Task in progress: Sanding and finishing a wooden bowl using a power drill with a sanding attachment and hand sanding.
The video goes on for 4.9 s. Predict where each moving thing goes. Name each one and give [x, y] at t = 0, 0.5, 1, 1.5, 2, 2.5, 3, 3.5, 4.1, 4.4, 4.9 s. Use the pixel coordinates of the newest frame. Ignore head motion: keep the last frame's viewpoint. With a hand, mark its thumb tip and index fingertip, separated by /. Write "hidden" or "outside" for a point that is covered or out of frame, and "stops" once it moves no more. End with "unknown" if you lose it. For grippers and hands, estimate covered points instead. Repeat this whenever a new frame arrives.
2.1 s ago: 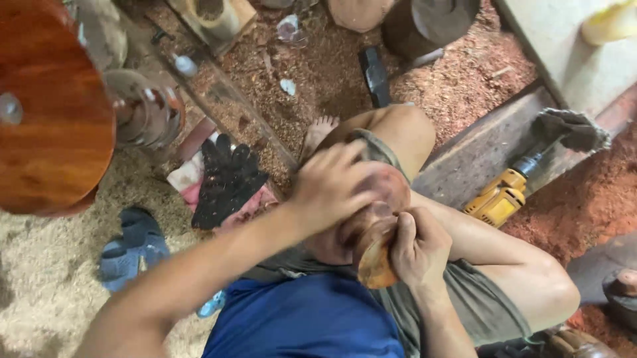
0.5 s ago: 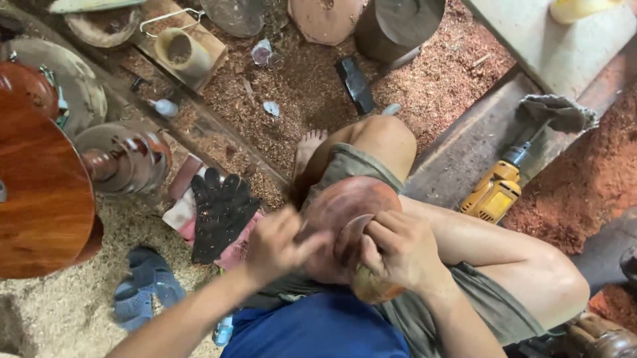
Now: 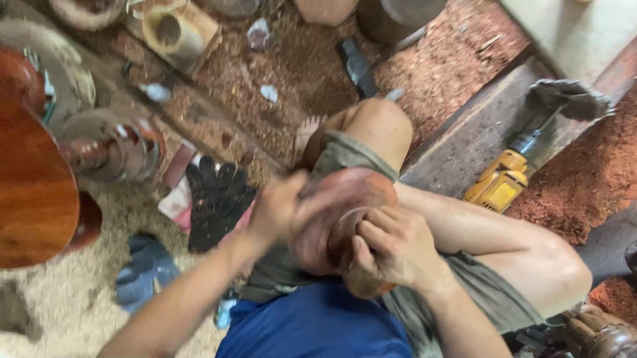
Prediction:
reddish wooden pedestal bowl: [346, 227] [335, 227] [337, 233] [338, 229] [360, 230] [344, 227] [356, 220] [350, 226] [356, 231] [360, 220] [348, 230]
small folded dark sandpaper piece: [304, 193] [290, 198] [317, 184] [300, 205] [343, 190] [305, 205] [326, 200] [339, 167] [355, 178] [319, 210] [310, 240]
left hand: [336, 196]/[314, 192] [319, 201]/[290, 201] [331, 199]/[321, 198] [326, 213]/[306, 210] [364, 207]/[339, 204] [337, 208]/[302, 215] [351, 206]/[336, 187] [352, 187]/[323, 173] [366, 198]/[342, 182] [342, 224]/[323, 206] [332, 250]/[328, 230]
right hand: [356, 236]/[367, 237] [342, 256]/[353, 253] [361, 232]/[364, 228] [364, 240]/[360, 233] [404, 230]/[394, 232] [378, 229]/[371, 233] [384, 210]/[388, 202] [390, 211]/[386, 215] [380, 237]/[377, 232] [373, 246]/[371, 237] [384, 243]/[381, 243]

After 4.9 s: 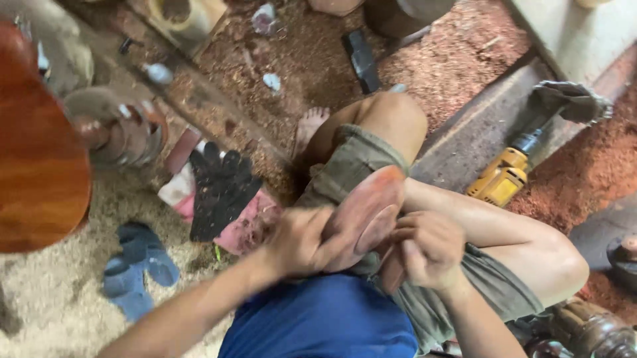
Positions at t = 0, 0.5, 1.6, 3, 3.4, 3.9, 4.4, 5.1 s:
reddish wooden pedestal bowl: [370, 223] [372, 230] [357, 219] [357, 233] [367, 228] [374, 231] [365, 228] [369, 234]
small folded dark sandpaper piece: [328, 231] [323, 261] [318, 200] [304, 217] [311, 236] [318, 246] [310, 239] [348, 207]
left hand: [351, 242]/[347, 222] [347, 264]/[323, 247] [346, 196]/[324, 176] [338, 221]/[310, 209] [342, 246]/[314, 223] [346, 252]/[314, 235] [338, 244]/[315, 227] [370, 229]/[355, 221]
right hand: [406, 238]/[402, 238] [421, 229]/[409, 231] [389, 213]/[392, 212] [404, 240]/[400, 223] [424, 218]/[409, 220] [399, 237]/[397, 241] [387, 240]/[390, 244] [400, 249]/[398, 249]

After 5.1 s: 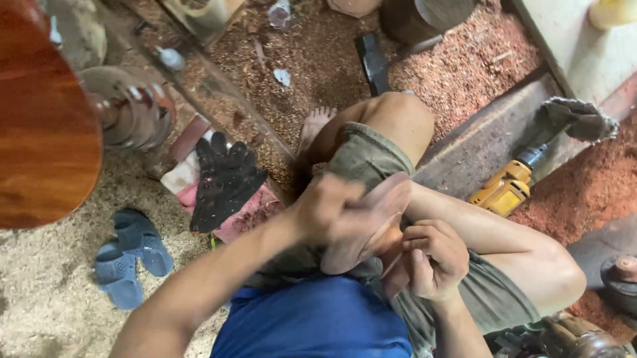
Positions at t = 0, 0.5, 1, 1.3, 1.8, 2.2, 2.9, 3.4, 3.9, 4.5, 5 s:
reddish wooden pedestal bowl: [376, 231] [357, 229] [368, 228] [376, 230] [388, 216] [385, 214] [381, 216] [380, 223] [400, 248] [397, 327] [407, 255]
small folded dark sandpaper piece: [354, 203] [318, 211] [337, 204] [335, 200] [340, 217] [379, 179] [332, 213] [343, 221] [359, 154] outside [414, 202]
left hand: [375, 225]/[360, 217] [346, 227]/[312, 218] [360, 212]/[347, 195] [360, 209]/[341, 182] [361, 216]/[348, 195] [389, 194]/[376, 180] [365, 220]/[339, 193] [367, 220]/[357, 190] [381, 165]/[379, 167] outside [443, 234]/[441, 214]
right hand: [407, 247]/[405, 247] [385, 231]/[383, 235] [404, 218]/[400, 219] [398, 237]/[395, 232] [395, 245]/[394, 234] [396, 246]/[394, 231] [415, 225]/[415, 221] [417, 223]/[415, 226] [427, 294]/[442, 266] outside [393, 310]/[457, 276]

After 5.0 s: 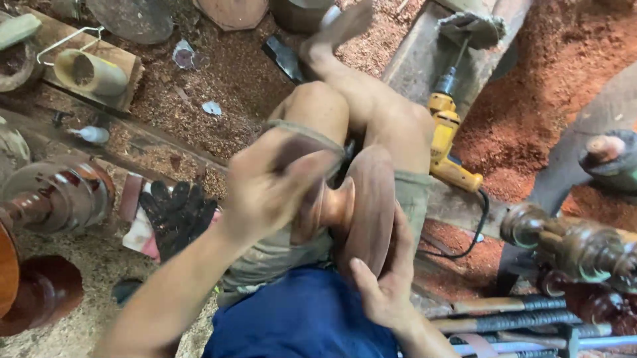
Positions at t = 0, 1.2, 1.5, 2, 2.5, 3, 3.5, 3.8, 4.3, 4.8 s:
reddish wooden pedestal bowl: [350, 209] [301, 189] [296, 199] [328, 188] [309, 189] [309, 196] [324, 193] [341, 204] [325, 180] [318, 181]
small folded dark sandpaper piece: [297, 152] [271, 207] [291, 134] [291, 180] [302, 124] [311, 134] [315, 135] [276, 199] [286, 202] [283, 208]
left hand: [329, 167]/[328, 154] [287, 189]/[266, 194] [304, 141]/[284, 136] [311, 183]/[290, 181] [315, 135]/[304, 128] [318, 145]/[306, 139] [320, 151]/[308, 143] [289, 198]/[269, 200] [300, 193]/[278, 195] [295, 202]/[274, 208]
right hand: [356, 262]/[399, 208] [330, 162]/[318, 175] [315, 189]/[307, 182] [320, 230]/[333, 203] [357, 155]/[338, 164] [345, 192]/[330, 182] [345, 230]/[331, 209] [393, 131]/[385, 131] [375, 144]/[352, 167] [349, 173]/[337, 187]

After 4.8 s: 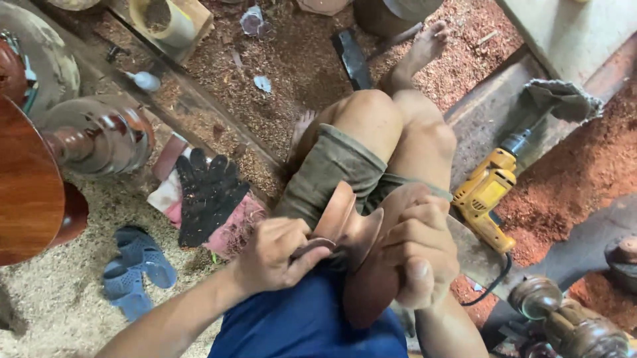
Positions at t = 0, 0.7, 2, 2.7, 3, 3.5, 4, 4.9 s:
reddish wooden pedestal bowl: [368, 247] [374, 245] [379, 239] [381, 260] [376, 253] [373, 260] [376, 255] [383, 249]
small folded dark sandpaper piece: [315, 246] [330, 204] [323, 248] [364, 186] [322, 247] [319, 246] [316, 227] [344, 186]
left hand: [330, 245]/[305, 241] [355, 205]/[339, 203] [339, 240]/[315, 242] [381, 194]/[361, 190] [341, 244]/[316, 245] [333, 246]/[307, 240] [337, 240]/[324, 228] [366, 212]/[347, 198]
right hand: [409, 262]/[383, 256] [477, 226]/[411, 218] [476, 201]/[425, 206] [407, 306]/[391, 264] [481, 215]/[427, 215] [428, 284]/[394, 261] [435, 269]/[400, 252] [481, 227]/[422, 224]

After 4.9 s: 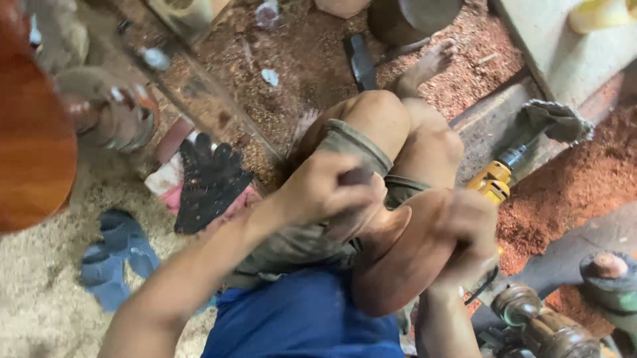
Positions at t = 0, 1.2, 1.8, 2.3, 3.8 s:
reddish wooden pedestal bowl: [390, 239] [380, 237] [383, 240] [376, 244] [403, 233]
small folded dark sandpaper piece: [355, 177] [326, 231] [346, 183] [333, 189] [353, 188]
left hand: [376, 202]/[358, 188] [337, 228]/[313, 232] [370, 196]/[363, 188] [354, 202]/[349, 196] [373, 202]/[367, 198]
right hand: [487, 218]/[428, 217] [455, 237]/[406, 225] [447, 245]/[405, 229] [438, 249]/[400, 233] [458, 266]/[417, 258]

